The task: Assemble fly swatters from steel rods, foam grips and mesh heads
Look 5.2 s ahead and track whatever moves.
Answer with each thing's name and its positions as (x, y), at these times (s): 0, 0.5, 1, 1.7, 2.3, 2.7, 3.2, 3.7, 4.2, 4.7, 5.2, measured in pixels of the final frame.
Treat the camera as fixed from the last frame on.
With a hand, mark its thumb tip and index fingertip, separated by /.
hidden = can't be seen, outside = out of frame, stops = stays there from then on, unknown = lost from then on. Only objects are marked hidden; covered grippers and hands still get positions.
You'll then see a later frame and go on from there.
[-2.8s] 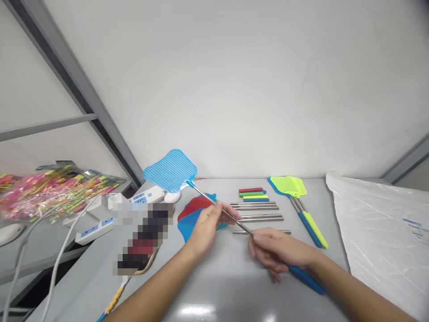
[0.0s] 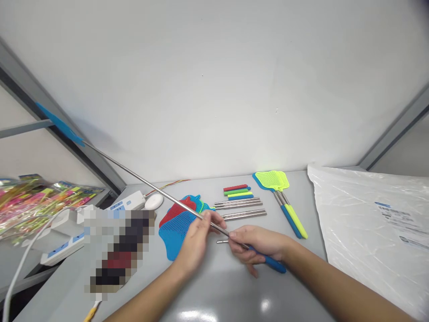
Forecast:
blue telescopic fly swatter: (169, 197) (175, 199) (190, 185) (227, 201) (249, 223) (268, 216) (321, 238) (323, 238) (324, 243) (308, 226) (265, 217)
left hand: (211, 213)/(222, 222) (207, 208)/(222, 222) (218, 192)/(233, 207) (208, 187)/(224, 197) (230, 222)/(243, 227) (173, 198)/(191, 201) (207, 205)/(221, 210) (186, 200)/(196, 204) (220, 214)/(224, 216) (211, 213)/(221, 221) (192, 197)/(204, 202)
right hand: (230, 234)/(242, 251) (240, 240)/(256, 251) (272, 238)/(286, 254) (360, 249)/(352, 241) (279, 223)/(273, 219) (293, 223)/(298, 221) (283, 227)/(292, 229) (292, 227)/(296, 227) (278, 229)/(284, 230) (254, 216)/(261, 219) (241, 213)/(236, 208)

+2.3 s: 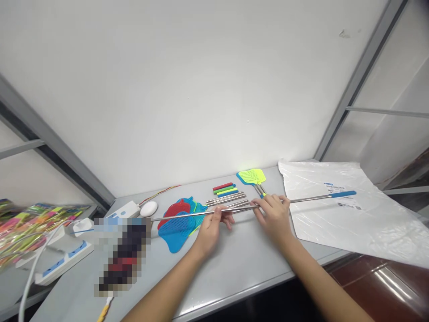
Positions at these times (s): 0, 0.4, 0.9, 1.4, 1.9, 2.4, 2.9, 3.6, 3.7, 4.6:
blue telescopic fly swatter: (235, 208) (248, 200) (282, 208) (283, 207) (284, 210) (273, 200) (245, 200) (248, 198) (248, 198) (241, 205)
left hand: (220, 207)/(231, 212) (172, 197)/(187, 198) (201, 199)/(212, 203) (183, 197)/(191, 201) (211, 204)/(215, 207) (205, 205)/(213, 211) (187, 194)/(197, 198) (170, 194)/(181, 198) (171, 195)/(181, 198) (180, 196)/(194, 199)
right hand: (257, 204)/(253, 204) (266, 203)/(270, 202) (259, 207)/(266, 208) (265, 205)/(269, 206) (256, 208)/(261, 209) (238, 201)/(243, 203) (228, 203)/(224, 200) (235, 199)/(239, 201) (236, 198)/(240, 201) (230, 205)/(232, 205)

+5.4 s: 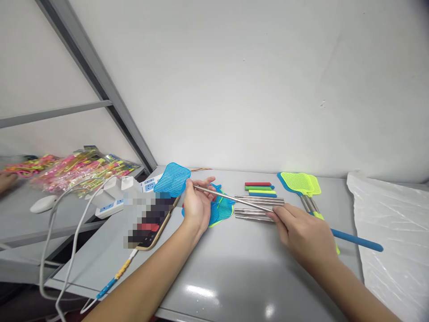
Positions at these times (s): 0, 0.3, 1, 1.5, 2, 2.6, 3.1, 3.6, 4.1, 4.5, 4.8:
blue telescopic fly swatter: (265, 209) (266, 208) (264, 203) (274, 203) (268, 215) (236, 199) (245, 207) (244, 205) (246, 205) (283, 193) (309, 200)
left hand: (190, 179)/(202, 185) (193, 178)/(204, 184) (187, 173)/(198, 170) (195, 176)/(206, 176) (221, 186)/(234, 189) (186, 173)/(200, 173) (227, 188)/(241, 191) (241, 197)/(250, 201) (243, 199)/(253, 202) (248, 204)/(254, 203) (259, 226)/(266, 226)
right hand: (273, 213)/(278, 219) (276, 211)/(282, 218) (278, 211)/(280, 213) (282, 209)/(286, 213) (266, 215)/(268, 217) (267, 216)/(278, 225) (260, 218)/(265, 227) (255, 226)/(249, 222) (255, 226)/(249, 222) (291, 207)/(290, 199) (319, 211)/(320, 213)

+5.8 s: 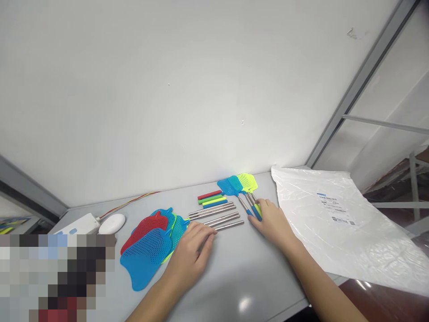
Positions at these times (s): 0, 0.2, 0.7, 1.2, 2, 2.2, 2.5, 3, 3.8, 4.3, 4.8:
blue mesh swatter head: (146, 255) (146, 255) (146, 255) (153, 252) (149, 255) (143, 253) (131, 251) (134, 240) (167, 238) (171, 239) (172, 240)
steel telescopic rod: (223, 228) (223, 228) (223, 228) (223, 228) (218, 238) (219, 235) (218, 242) (225, 239) (224, 236) (225, 239) (227, 242)
left hand: (213, 240)/(220, 235) (213, 240)/(221, 235) (213, 241)/(220, 239) (166, 256)/(149, 230) (160, 259)/(150, 237) (152, 255)/(142, 236) (138, 256)/(128, 236) (132, 272)/(144, 236) (152, 265)/(172, 238) (157, 264)/(179, 239) (158, 267)/(182, 244)
right hand: (252, 214)/(256, 203) (254, 212)/(255, 205) (252, 212)/(255, 201) (247, 221)/(247, 215) (229, 236)/(229, 236) (231, 236)/(230, 239) (230, 244)/(229, 242) (233, 243)/(232, 238) (233, 241)/(232, 241) (233, 242)/(233, 244) (236, 245)/(236, 245)

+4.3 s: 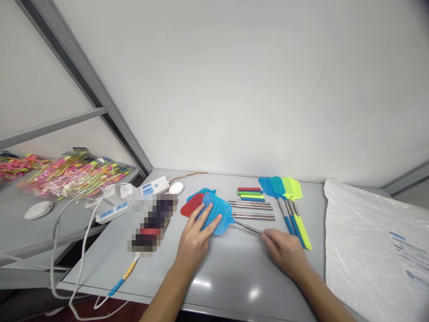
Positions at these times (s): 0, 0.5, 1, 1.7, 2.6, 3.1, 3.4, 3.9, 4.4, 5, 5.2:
blue mesh swatter head: (217, 215) (218, 216) (214, 212) (218, 205) (188, 220) (174, 222) (171, 222) (168, 217) (170, 214) (168, 195) (178, 166)
steel telescopic rod: (257, 231) (260, 234) (261, 237) (260, 237) (229, 240) (226, 239) (224, 236) (219, 235) (220, 240) (217, 217) (223, 191)
blue foam grip: (253, 200) (253, 200) (253, 200) (253, 200) (253, 200) (253, 200) (253, 200) (252, 199) (252, 199) (254, 214) (254, 207)
left hand: (205, 228)/(223, 217) (206, 230)/(225, 222) (211, 233)/(213, 211) (228, 208)/(227, 202) (210, 228)/(220, 229) (203, 228)/(207, 228) (205, 229)/(213, 227) (197, 224)/(205, 225) (198, 225)/(205, 226) (193, 202)/(201, 205) (198, 175)/(208, 179)
right hand: (265, 237)/(263, 239) (267, 241)/(267, 241) (266, 243)/(263, 242) (260, 241)/(262, 249) (236, 246)/(235, 252) (243, 243)/(242, 251) (242, 237)/(242, 247) (258, 196)/(257, 200) (255, 198)/(254, 200) (252, 225)/(251, 214) (250, 216)/(251, 206)

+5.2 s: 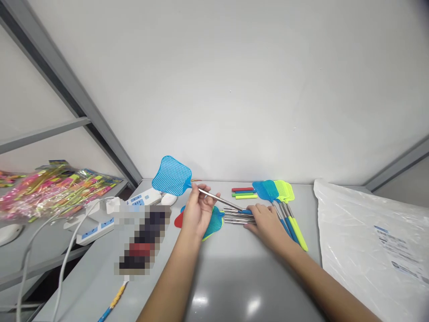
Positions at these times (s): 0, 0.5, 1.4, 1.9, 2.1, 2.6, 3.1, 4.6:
blue mesh swatter head: (172, 176) (189, 178) (180, 182) (198, 182) (198, 182) (197, 183) (197, 182) (266, 195)
steel telescopic rod: (220, 199) (227, 207) (223, 205) (235, 209) (234, 209) (228, 213) (227, 214) hidden
blue foam grip: (251, 213) (251, 216) (250, 222) (250, 222) (249, 223) (244, 229) (240, 229) (252, 240)
left hand: (193, 184)/(203, 187) (206, 188)/(214, 192) (199, 188)/(207, 193) (226, 195)/(232, 200) (223, 194)/(231, 199) (213, 191)/(221, 200) (214, 192)/(220, 205) (267, 207)/(269, 210)
right hand: (247, 223)/(247, 212) (247, 215)/(245, 212) (247, 223)/(246, 224) (248, 223)/(247, 227) (246, 224)/(245, 226) (242, 229)/(242, 236) (239, 230)/(237, 238) (244, 212)/(239, 218)

